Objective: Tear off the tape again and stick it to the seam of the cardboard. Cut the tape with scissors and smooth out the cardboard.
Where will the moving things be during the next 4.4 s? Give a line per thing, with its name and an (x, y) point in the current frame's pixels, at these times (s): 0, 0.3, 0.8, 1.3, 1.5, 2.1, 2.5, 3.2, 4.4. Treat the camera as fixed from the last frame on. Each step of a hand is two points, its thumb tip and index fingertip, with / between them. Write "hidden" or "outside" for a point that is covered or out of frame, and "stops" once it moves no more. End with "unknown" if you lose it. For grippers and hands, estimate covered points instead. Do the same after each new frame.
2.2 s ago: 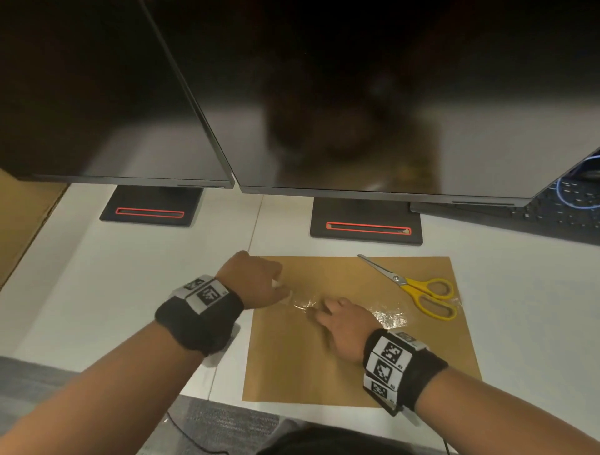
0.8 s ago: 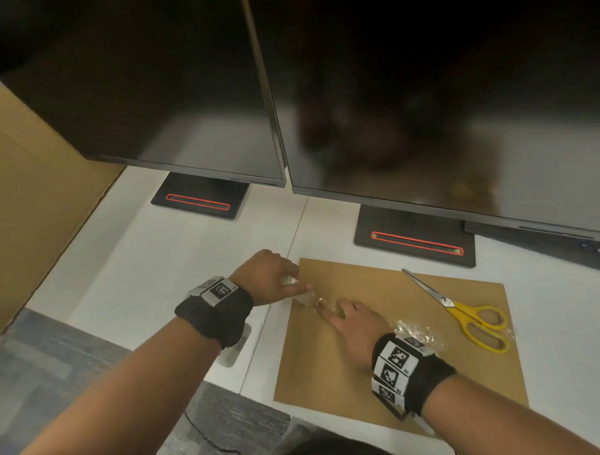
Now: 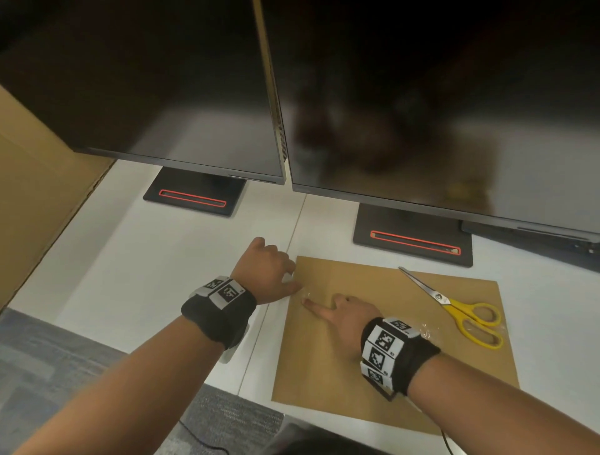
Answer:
yellow-handled scissors: (454, 308) (454, 308) (454, 308) (454, 308) (454, 308) (454, 304) (444, 303) (442, 304) (332, 305)
roll of clear tape: hidden hidden (286, 281) (291, 285) (285, 289) (267, 301) (268, 301) (268, 300) (271, 287)
left hand: (303, 277)/(284, 276) (302, 277)/(284, 279) (306, 282)/(289, 278) (311, 283)/(294, 276) (297, 290)/(288, 295) (284, 319)/(279, 313) (282, 318)/(280, 314) (283, 321)/(280, 314) (279, 287)/(278, 286)
right hand: (347, 343)/(303, 298) (342, 338)/(299, 295) (337, 335)/(297, 294) (384, 333)/(366, 310) (394, 355)/(376, 334) (441, 336)/(427, 312) (472, 318)/(469, 300) (469, 319)/(455, 298) (345, 304)/(330, 286)

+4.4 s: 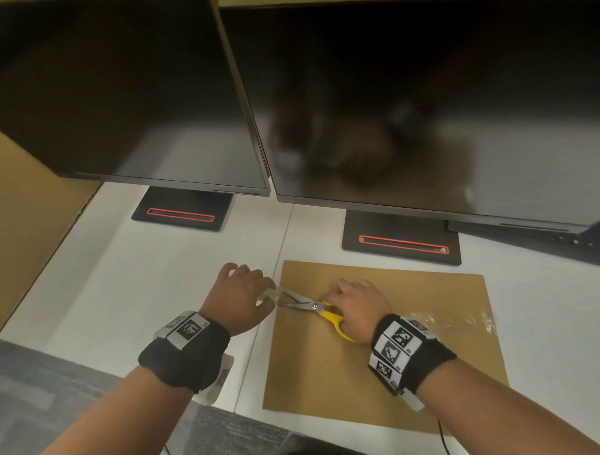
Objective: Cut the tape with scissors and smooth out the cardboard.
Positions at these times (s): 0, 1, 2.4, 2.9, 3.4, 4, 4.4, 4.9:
yellow-handled scissors: (325, 312) (325, 316) (415, 300) (473, 314) (542, 342) (580, 358) (586, 360) (586, 360)
roll of clear tape: (261, 299) (261, 289) (329, 285) (412, 310) (497, 330) (539, 340) stops
left hand: (268, 299)/(268, 297) (262, 325)/(270, 314) (327, 312)/(333, 302) (404, 334)/(412, 329) (485, 352)/(487, 351) (520, 359)/(524, 361) (490, 356)/(498, 326) (332, 337)/(331, 299)
right hand: (337, 311)/(321, 293) (338, 311)/(321, 299) (427, 318)/(415, 289) (487, 336)/(477, 313) (558, 364)/(548, 345) (590, 371)/(589, 365) (542, 353)/(533, 341) (366, 339)/(342, 312)

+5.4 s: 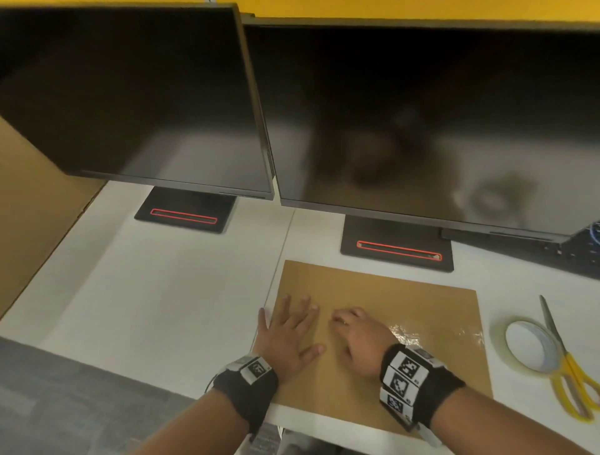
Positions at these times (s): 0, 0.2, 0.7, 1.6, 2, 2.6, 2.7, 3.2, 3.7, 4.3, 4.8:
left hand: (324, 346)/(316, 304) (324, 346)/(314, 303) (322, 342)/(288, 290) (373, 376)/(373, 329) (376, 376)/(372, 327) (378, 376)/(374, 325) (376, 372)/(375, 324) (350, 350)/(363, 319) (322, 346)/(336, 312) (322, 346)/(309, 295) (322, 345)/(310, 295)
right hand: (340, 346)/(326, 314) (342, 347)/(328, 314) (343, 347)/(329, 314) (394, 369)/(396, 325) (428, 369)/(434, 325) (431, 376)/(435, 329) (434, 375)/(427, 333) (375, 373)/(366, 325) (362, 361)/(351, 318) (363, 325)/(352, 320) (364, 332)/(331, 309)

